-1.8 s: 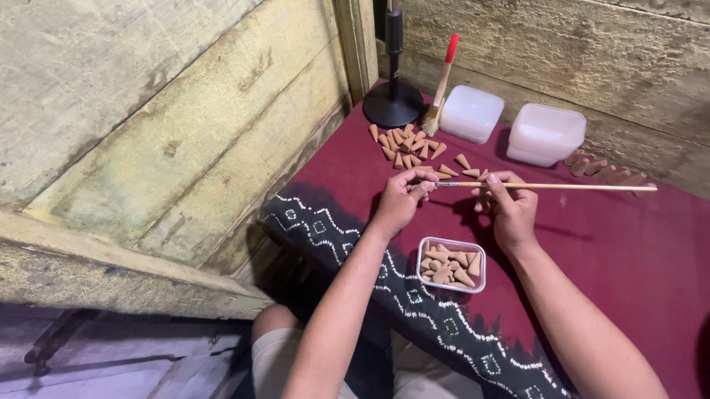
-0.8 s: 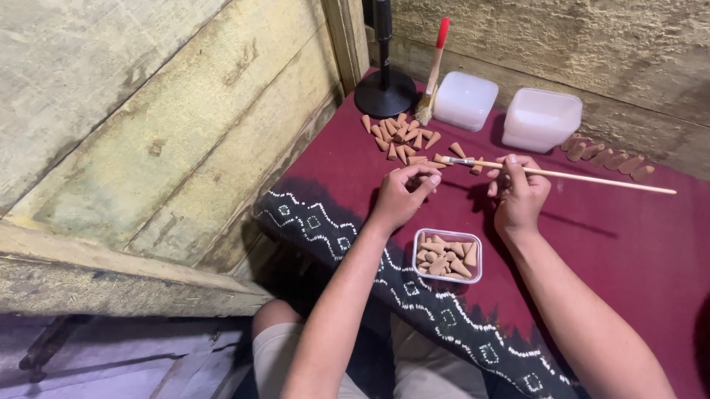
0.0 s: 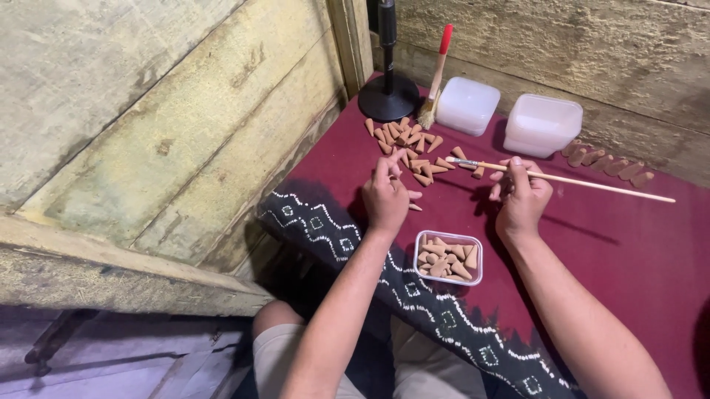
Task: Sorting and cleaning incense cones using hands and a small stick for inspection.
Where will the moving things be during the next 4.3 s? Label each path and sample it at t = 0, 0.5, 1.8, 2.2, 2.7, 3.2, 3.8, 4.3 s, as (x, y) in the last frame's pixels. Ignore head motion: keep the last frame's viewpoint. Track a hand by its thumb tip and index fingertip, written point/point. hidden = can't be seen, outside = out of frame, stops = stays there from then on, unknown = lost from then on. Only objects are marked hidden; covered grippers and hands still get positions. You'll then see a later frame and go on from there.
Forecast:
thin long wooden paintbrush: (559, 180) (556, 177) (558, 177) (558, 177) (555, 177) (551, 177) (539, 177) (467, 220)
brown incense cone: (414, 207) (414, 207) (422, 191) (428, 186) (439, 252) hidden hidden hidden
left hand: (395, 182)/(397, 180) (396, 172)/(396, 163) (421, 190)/(425, 180) (423, 187)/(435, 182) (428, 263)/(444, 255) (446, 276)/(447, 266) (395, 205)/(405, 206) (443, 276)/(445, 267)
right hand: (516, 158)/(506, 162) (511, 158)/(501, 162) (514, 158)/(504, 162) (515, 158)/(504, 162) (514, 159)/(503, 164) (512, 160)/(500, 164) (492, 165)/(481, 167) (453, 197)/(435, 195)

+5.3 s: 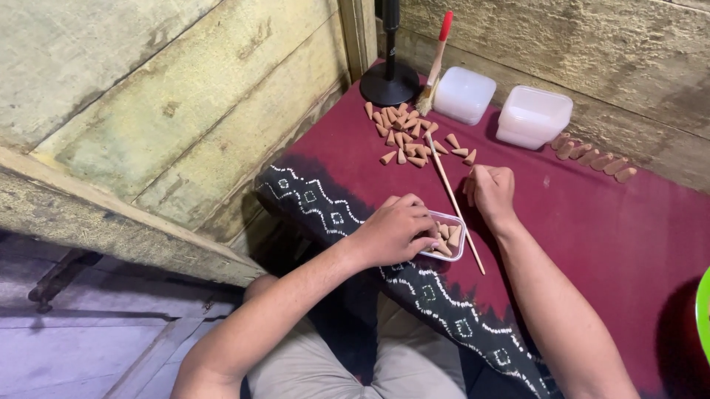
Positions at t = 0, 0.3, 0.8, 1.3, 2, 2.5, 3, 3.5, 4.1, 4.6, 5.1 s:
thin long wooden paintbrush: (455, 203) (455, 203) (455, 203) (455, 203) (455, 203) (464, 191) (485, 184) (469, 214) (472, 215) (458, 228) (463, 221)
brown incense cone: hidden hidden hidden hidden (412, 155) (412, 136) (418, 140) stops
left hand: (434, 246)/(430, 239) (435, 244)/(430, 234) (430, 239)/(426, 225) (430, 234)/(430, 229) (404, 160)/(419, 149) (414, 137)/(416, 129) (418, 141)/(421, 131) stops
right hand: (473, 174)/(463, 201) (451, 176)/(467, 179) (466, 180)/(464, 179) (466, 186)/(461, 187) (451, 184)/(441, 183) (444, 179)/(453, 171) (479, 168)/(489, 160) (468, 177)/(474, 164) (469, 178)/(456, 184) (459, 185)/(448, 191) (469, 177)/(454, 179)

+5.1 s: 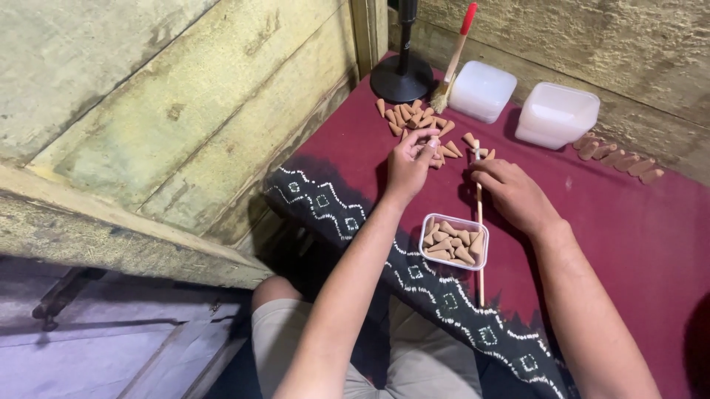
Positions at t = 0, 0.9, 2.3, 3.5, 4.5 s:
thin long wooden paintbrush: (480, 223) (557, 189) (554, 192) (556, 193) (546, 206)
brown incense cone: (435, 139) (444, 145) (446, 150) stops
left hand: (436, 142)/(437, 132) (445, 145)/(449, 131) (447, 152)/(451, 139) (455, 157)/(441, 149) (449, 150)/(451, 144)
right hand: (487, 177)/(472, 179) (479, 172)/(479, 164) (485, 163)/(476, 155) (489, 165)/(481, 164) (484, 167)/(480, 190)

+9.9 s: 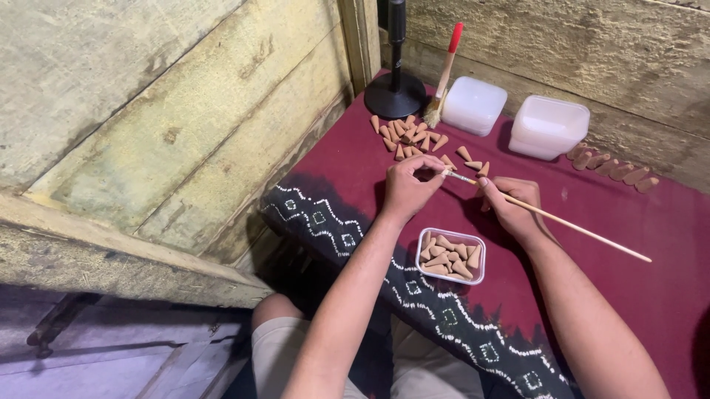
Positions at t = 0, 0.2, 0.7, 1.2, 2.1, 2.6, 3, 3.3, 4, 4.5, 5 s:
left hand: (442, 176)/(444, 171) (446, 176)/(448, 173) (445, 180)/(444, 152) (442, 177)/(443, 153) (445, 175)/(442, 156) (449, 170)/(439, 163) (448, 165)/(442, 157) (447, 164)/(445, 157) (436, 160)/(443, 156) stops
right hand: (480, 179)/(482, 208) (487, 173)/(486, 203) (479, 181)/(480, 209) (479, 182)/(481, 211) (488, 173)/(486, 202) (480, 182)/(481, 211) (479, 183)/(480, 211) (484, 176)/(483, 204) (477, 184)/(480, 212) (481, 179)/(476, 198) (482, 180)/(474, 196)

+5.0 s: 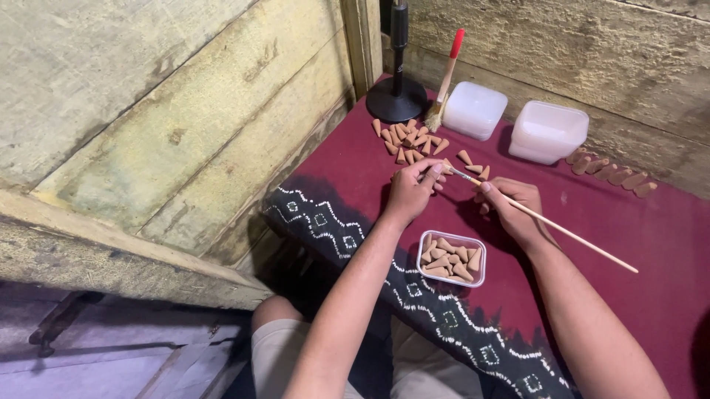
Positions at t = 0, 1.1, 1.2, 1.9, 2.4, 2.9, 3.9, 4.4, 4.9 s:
left hand: (438, 166)/(446, 164) (439, 166)/(446, 167) (438, 165)/(445, 167) (439, 165)/(445, 167) (440, 165)/(447, 168) (449, 169)/(444, 160) (454, 175)/(443, 165) (459, 179)/(446, 167) (449, 171)/(445, 166)

